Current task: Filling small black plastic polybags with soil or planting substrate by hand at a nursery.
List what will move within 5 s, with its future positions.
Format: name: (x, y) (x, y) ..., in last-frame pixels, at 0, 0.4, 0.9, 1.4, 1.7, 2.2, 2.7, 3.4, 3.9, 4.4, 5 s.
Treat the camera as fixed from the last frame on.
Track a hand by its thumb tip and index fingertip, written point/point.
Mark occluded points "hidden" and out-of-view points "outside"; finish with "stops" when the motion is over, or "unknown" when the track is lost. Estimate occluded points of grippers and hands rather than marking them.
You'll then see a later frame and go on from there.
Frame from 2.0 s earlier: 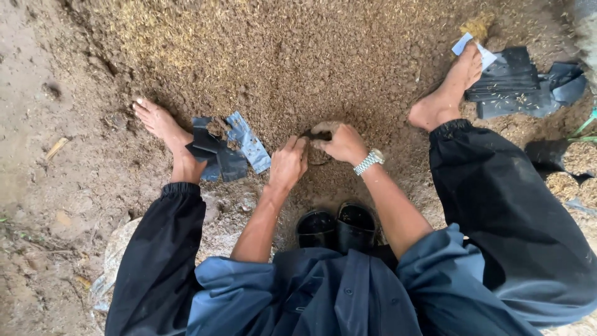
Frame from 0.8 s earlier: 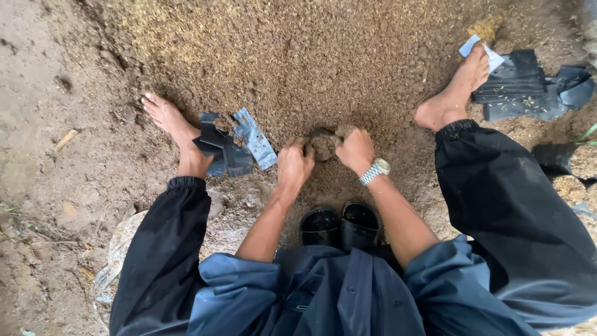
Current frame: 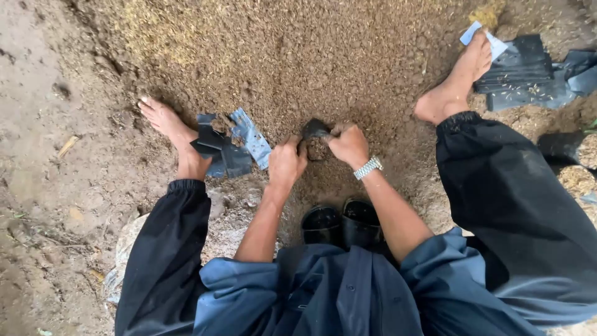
small black plastic polybag: (316, 140) (319, 138) (298, 143) (315, 163) (313, 159) (311, 161) (311, 161) (303, 164) (307, 165) (327, 160) (320, 158)
left hand: (303, 145)/(299, 141) (313, 144)/(311, 139) (287, 154)/(285, 149) (306, 157)/(308, 154) (303, 152)/(305, 151) (252, 81)/(238, 72) (333, 76)/(323, 50) (332, 180)/(293, 141) (332, 176)/(296, 142) (334, 170)/(330, 160) (317, 140)/(311, 126)
right hand: (327, 138)/(329, 138) (322, 133)/(327, 123) (312, 138)/(314, 134) (315, 150)/(333, 167) (316, 151)/(323, 147) (394, 22)/(378, 21) (366, 68)/(351, 69) (344, 123)/(330, 124) (313, 157)/(303, 151) (347, 142)/(347, 134) (331, 131)/(331, 124)

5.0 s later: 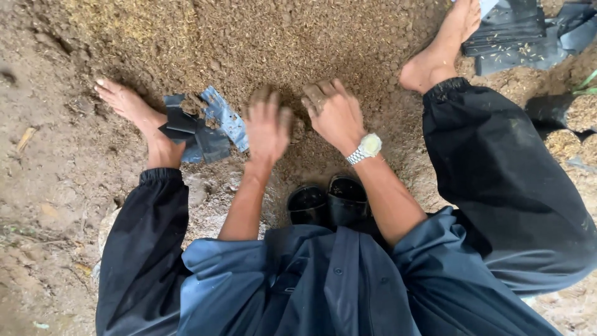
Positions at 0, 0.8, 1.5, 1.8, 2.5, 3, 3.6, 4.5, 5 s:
small black plastic polybag: (297, 129) (301, 125) (289, 129) (287, 134) (284, 132) (369, 61) (552, 93) (534, 88) hidden
left hand: (291, 109)/(285, 94) (320, 140)/(316, 113) (280, 128)/(273, 141) (281, 133)/(270, 152) (273, 153)/(272, 125) (308, 106)/(318, 80) (330, 92)/(333, 76) (295, 88)/(296, 68) (237, 112)/(218, 102)
right hand: (306, 98)/(306, 90) (310, 104)/(309, 92) (295, 117)/(314, 121) (298, 127)/(307, 137) (290, 156)/(290, 108) (354, 82)/(365, 40) (547, 87)/outside (534, 70)/(567, 58) (371, 48)/(368, 39)

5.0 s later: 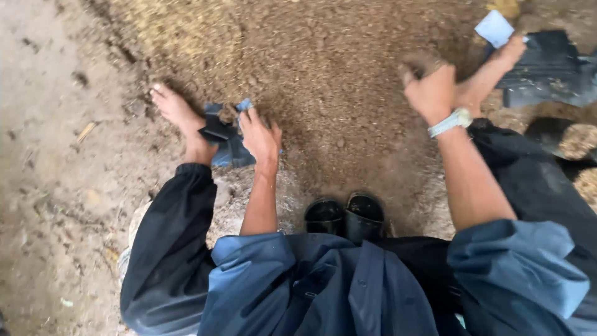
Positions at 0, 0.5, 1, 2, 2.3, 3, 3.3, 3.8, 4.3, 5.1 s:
small black plastic polybag: (250, 117) (257, 122) (335, 104) (307, 116) (308, 127) (311, 118) (314, 123) (316, 107) (295, 119) (307, 134)
left hand: (275, 124)/(259, 113) (277, 135)/(273, 135) (312, 120)/(309, 114) (299, 85)/(306, 113) (291, 84)/(297, 112) (306, 121)/(303, 126) (304, 115)/(291, 131) (296, 128)/(291, 121) (278, 131)/(277, 128) (295, 121)/(295, 124)
right hand: (406, 73)/(404, 65) (318, 136)/(315, 141) (338, 97)/(334, 100) (315, 115)/(307, 116) (307, 114)/(307, 124) (312, 118)/(314, 119) (322, 117)/(320, 119) (334, 109)/(333, 98) (347, 123)/(322, 147) (352, 68)/(326, 70)

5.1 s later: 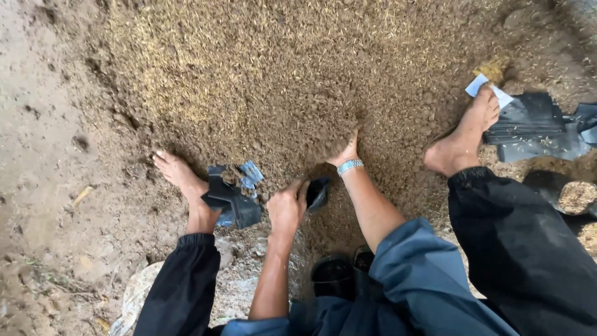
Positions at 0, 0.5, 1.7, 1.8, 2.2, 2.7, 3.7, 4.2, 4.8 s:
small black plastic polybag: (317, 193) (317, 195) (324, 196) (324, 196) (329, 196) (341, 214) (330, 206) (334, 211) (317, 201)
left hand: (308, 185)/(307, 186) (314, 185)/(316, 178) (314, 190)/(311, 182) (313, 190)/(310, 181) (317, 195)/(316, 194) (330, 210)/(334, 207) (325, 201)/(328, 193) (327, 206)/(333, 194) (303, 196)/(311, 191)
right hand: (356, 129)/(331, 129) (367, 164)/(337, 169) (267, 65)/(284, 36) (277, 83)/(290, 49) (335, 99)/(330, 89) (375, 114)/(355, 120) (383, 180)/(372, 187) (342, 213)/(345, 216) (375, 179)/(347, 195)

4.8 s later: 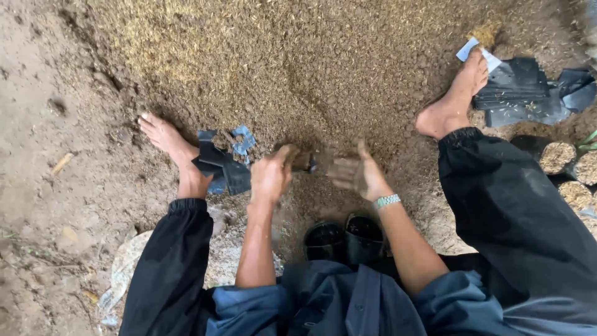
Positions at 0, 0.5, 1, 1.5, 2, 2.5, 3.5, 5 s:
small black plastic polybag: (303, 163) (327, 170) (332, 173) (334, 161) (325, 157) (327, 161) (305, 161) (308, 167)
left hand: (289, 159)/(297, 154) (314, 170)/(321, 165) (325, 172)/(333, 166) (322, 160)/(323, 155) (314, 160)/(313, 154) (317, 166)/(318, 149) (292, 159)/(295, 154) (298, 157)/(301, 152)
right hand: (361, 138)/(334, 158) (351, 98)/(332, 104) (334, 89)/(316, 90) (325, 84)/(331, 83) (311, 72)/(333, 74) (317, 70)/(314, 74) (357, 78)/(326, 82) (313, 155)/(313, 151)

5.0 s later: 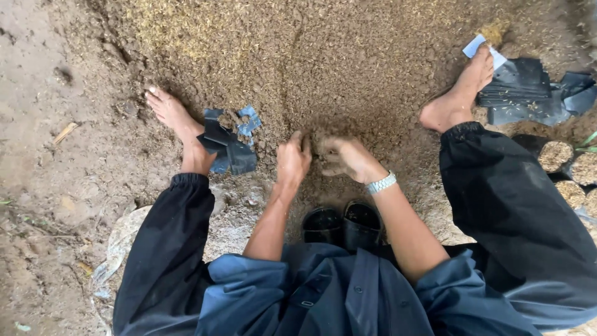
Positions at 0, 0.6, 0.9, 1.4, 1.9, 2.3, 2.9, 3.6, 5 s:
small black plastic polybag: (320, 149) (318, 145) (318, 143) (323, 143) (318, 140) (317, 144) (319, 146) (331, 143) (333, 146)
left hand: (311, 139)/(315, 135) (310, 144)/(304, 134) (303, 136)/(304, 127) (317, 132)/(316, 132) (303, 142)/(305, 128) (304, 147)/(307, 135) (304, 142)/(306, 136) (317, 137)/(315, 136) (318, 146)/(317, 137)
right hand: (328, 136)/(326, 134) (345, 72)/(357, 69) (318, 8)/outside (375, 60)/(357, 64) (325, 133)/(329, 120) (322, 138)/(334, 144) (377, 117)/(345, 137) (368, 56)/(346, 67) (353, 142)/(356, 139)

